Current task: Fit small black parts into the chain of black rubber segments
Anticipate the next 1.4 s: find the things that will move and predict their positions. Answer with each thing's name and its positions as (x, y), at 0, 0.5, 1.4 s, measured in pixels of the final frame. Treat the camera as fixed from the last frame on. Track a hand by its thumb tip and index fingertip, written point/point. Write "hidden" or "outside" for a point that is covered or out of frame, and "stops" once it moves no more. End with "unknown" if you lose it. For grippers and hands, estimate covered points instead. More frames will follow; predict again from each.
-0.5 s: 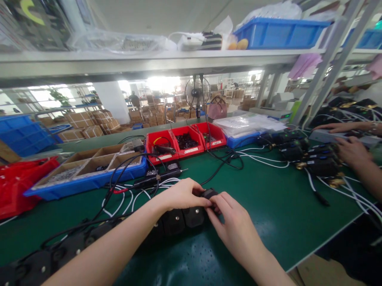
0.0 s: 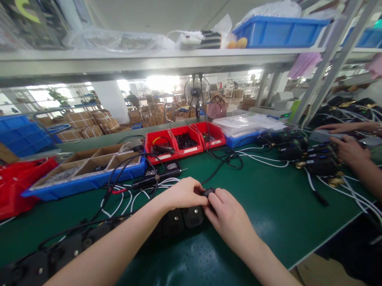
left hand: (206, 203)/(206, 201) (209, 205)/(207, 201) (194, 227)/(197, 196)
right hand: (210, 202)/(210, 208) (211, 205)/(213, 207) (216, 209)/(212, 193)

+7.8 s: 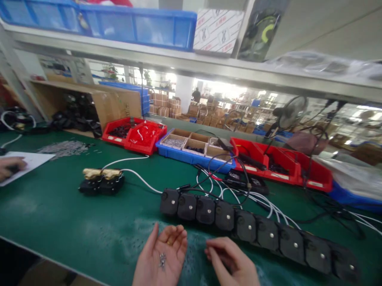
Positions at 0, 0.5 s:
bunch of small silver screws: (162, 260) (144, 255)
left hand: (165, 228)/(168, 229) (146, 225)/(152, 223)
right hand: (210, 249)/(204, 249) (195, 257)/(187, 265)

